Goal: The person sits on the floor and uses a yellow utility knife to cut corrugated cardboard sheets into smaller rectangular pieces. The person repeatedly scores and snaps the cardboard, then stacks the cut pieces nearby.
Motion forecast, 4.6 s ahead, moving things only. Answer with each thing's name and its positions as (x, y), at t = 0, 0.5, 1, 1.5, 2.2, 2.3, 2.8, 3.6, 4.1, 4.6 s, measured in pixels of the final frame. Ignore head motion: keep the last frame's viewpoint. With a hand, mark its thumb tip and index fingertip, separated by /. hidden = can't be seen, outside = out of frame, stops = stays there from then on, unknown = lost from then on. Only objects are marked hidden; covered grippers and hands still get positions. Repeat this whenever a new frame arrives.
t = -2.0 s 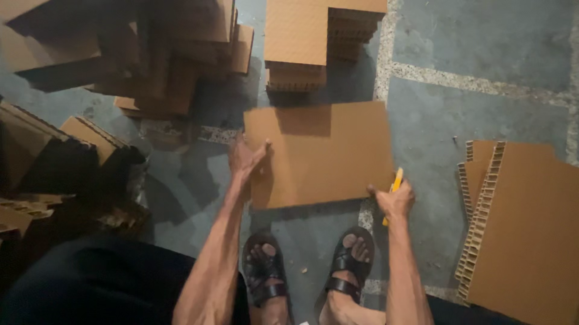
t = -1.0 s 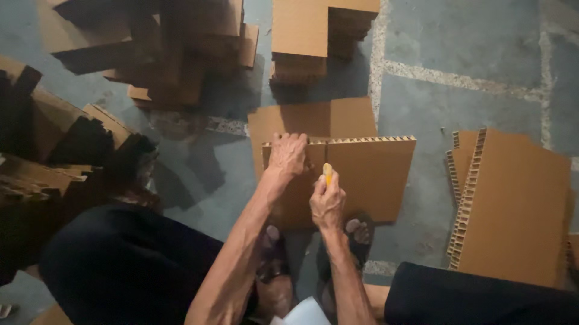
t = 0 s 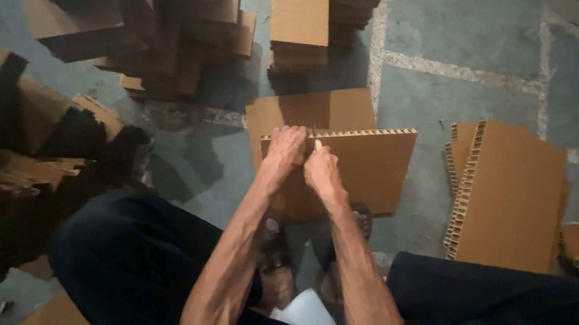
yellow utility knife: (318, 150) (319, 173) (315, 196) (319, 203) (419, 140) (403, 132) (361, 160) (323, 165) (320, 176) (313, 204)
brown honeycomb cardboard sheet: (337, 174) (337, 177) (335, 176) (335, 174) (335, 126) (334, 137) (338, 180) (340, 179) (341, 179) (337, 182)
left hand: (302, 150)/(302, 137) (301, 147)/(307, 128) (315, 149)/(313, 139) (316, 144)/(315, 131) (272, 124)/(221, 104) (289, 132)/(230, 99) (309, 156)/(297, 141) (308, 158)/(299, 142) (305, 162)/(299, 143) (321, 156)/(321, 142)
right hand: (313, 150)/(321, 155) (323, 172)/(311, 187) (311, 204)/(315, 206) (322, 206)/(316, 216) (397, 157)/(404, 142) (394, 148)/(385, 132) (352, 156)/(351, 157) (318, 167)/(322, 168) (313, 182)/(319, 184) (305, 214)/(309, 217)

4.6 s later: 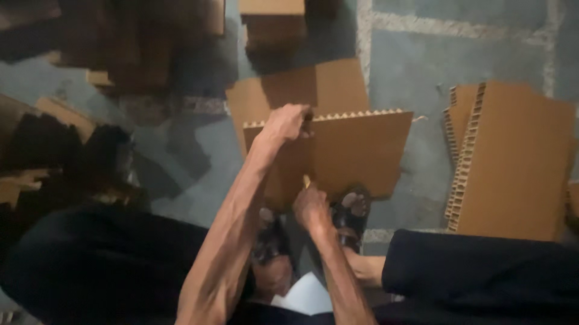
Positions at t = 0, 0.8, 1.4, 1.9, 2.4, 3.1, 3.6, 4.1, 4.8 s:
yellow utility knife: (308, 184) (391, 164) (329, 154) (316, 156) (314, 146) (312, 166) (316, 202) (316, 154) (314, 156)
brown honeycomb cardboard sheet: (329, 160) (332, 101) (311, 126) stops
left hand: (309, 133)/(308, 117) (268, 124)/(266, 105) (261, 99)/(260, 117) (261, 102)/(260, 123) (261, 98)/(262, 120) (259, 99)/(259, 117) (263, 100)/(260, 122) (264, 100)/(260, 119) (262, 99)/(262, 116)
right hand: (301, 196)/(305, 198) (373, 148)/(383, 149) (324, 156)/(328, 151) (311, 158)/(312, 154) (308, 144)/(314, 144) (308, 178)/(313, 175) (311, 206)/(317, 207) (309, 154)/(313, 155) (308, 155)/(312, 150)

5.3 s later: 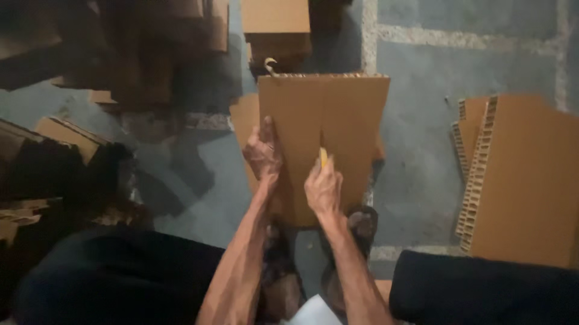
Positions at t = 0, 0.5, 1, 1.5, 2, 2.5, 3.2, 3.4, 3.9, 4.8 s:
yellow utility knife: (324, 160) (323, 161) (321, 158) (319, 176) (317, 188) (318, 200) (372, 183) (370, 177) (394, 180) (376, 225)
brown honeycomb cardboard sheet: (321, 148) (321, 142) (320, 144) (318, 143) (318, 142) (315, 145) (316, 139) (317, 139) (344, 168) (277, 96)
L-shaped cardboard piece: hidden hidden hidden hidden hidden hidden hidden hidden (243, 56) (324, 63)
left hand: (269, 112)/(269, 128) (266, 113)/(270, 133) (267, 116)/(268, 132) (267, 113)/(268, 130) (265, 115)/(265, 131) (267, 114)/(266, 131) (285, 123)/(266, 121) (294, 136)/(267, 120) (236, 122)/(218, 114) (263, 150)/(269, 147)
right hand: (318, 155)/(327, 148) (317, 163)/(321, 160) (317, 168)/(319, 172) (312, 185)/(318, 180) (313, 199)/(316, 200) (312, 207)/(316, 209) (358, 179)/(366, 178) (350, 169)/(361, 172) (376, 171)/(382, 176) (350, 202)/(362, 196)

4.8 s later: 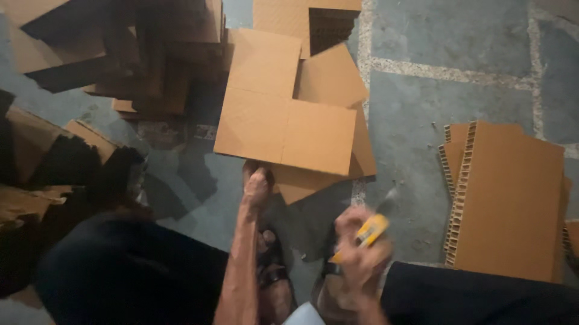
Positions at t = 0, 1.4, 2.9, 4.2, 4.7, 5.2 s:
yellow utility knife: (366, 235) (357, 223) (362, 224) (329, 76) (342, 223) (329, 225)
brown honeycomb cardboard sheet: (279, 122) (321, 140) (323, 142) outside (283, 9) (283, 9)
L-shaped cardboard piece: (321, 95) (321, 143) (326, 146) (297, 11) hidden hidden
brown honeycomb cardboard sheet: (360, 149) (360, 149) (360, 149) (360, 149) (303, 152) (318, 166)
left hand: (265, 169)/(270, 167) (291, 160)/(287, 137) (309, 168)/(290, 144) (259, 155)/(253, 151) (273, 147)/(254, 116) (266, 151)/(262, 132)
right hand: (343, 214)/(354, 209) (346, 205)/(353, 195) (353, 205)/(356, 196) (319, 50)/(326, 57) (328, 209)/(335, 204) (317, 209)/(326, 209)

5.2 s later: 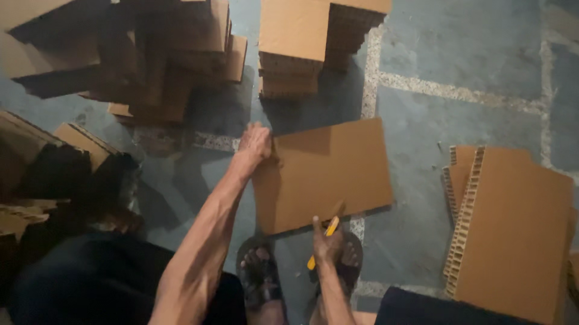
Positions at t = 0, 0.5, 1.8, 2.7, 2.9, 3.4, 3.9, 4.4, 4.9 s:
yellow utility knife: (327, 237) (320, 248) (315, 164) (310, 216) (340, 233) (412, 197) (374, 152) (359, 157) (328, 204)
brown honeycomb cardboard sheet: (323, 176) (348, 211) (329, 215) (336, 202) (336, 207) (373, 204) (366, 210) (365, 249) (353, 273)
left hand: (269, 152)/(267, 132) (291, 161)/(295, 140) (290, 161)/(294, 141) (307, 158)/(311, 143) (305, 161)/(307, 142) (282, 170)/(284, 149) (311, 173)/(271, 135) (294, 184)/(306, 158) (294, 183)/(301, 156)
right hand: (316, 219)/(325, 219) (316, 236)/(325, 233) (310, 167)/(315, 170) (308, 216)/(309, 220) (332, 226)/(337, 228) (385, 186)/(414, 177) (378, 166)/(371, 144) (357, 179)/(356, 150) (319, 204)/(327, 190)

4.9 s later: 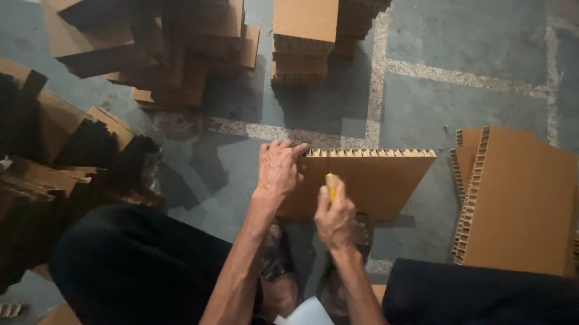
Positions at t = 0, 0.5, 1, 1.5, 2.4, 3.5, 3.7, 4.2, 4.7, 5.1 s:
yellow utility knife: (332, 187) (325, 186) (326, 182) (324, 182) (320, 193) (353, 233) (406, 211) (379, 185) (330, 187) (331, 183)
brown honeycomb cardboard sheet: (346, 184) (345, 184) (345, 184) (345, 185) (344, 185) (337, 183) (368, 139) (329, 156) stops
left hand: (300, 171)/(305, 146) (298, 169)/(306, 146) (298, 168)/(305, 147) (299, 168)/(306, 146) (301, 165)/(306, 147) (319, 157)/(319, 139) (306, 153)/(305, 132) (285, 125)/(279, 131) (287, 127)/(280, 138) (284, 126)/(279, 141)
right hand: (324, 186)/(331, 174) (319, 186)/(325, 177) (320, 184)/(325, 175) (320, 183)/(325, 174) (316, 196)/(320, 197) (345, 220)/(348, 221) (400, 190)/(410, 191) (366, 171)/(379, 172) (326, 185)/(328, 181) (327, 183)/(329, 178)

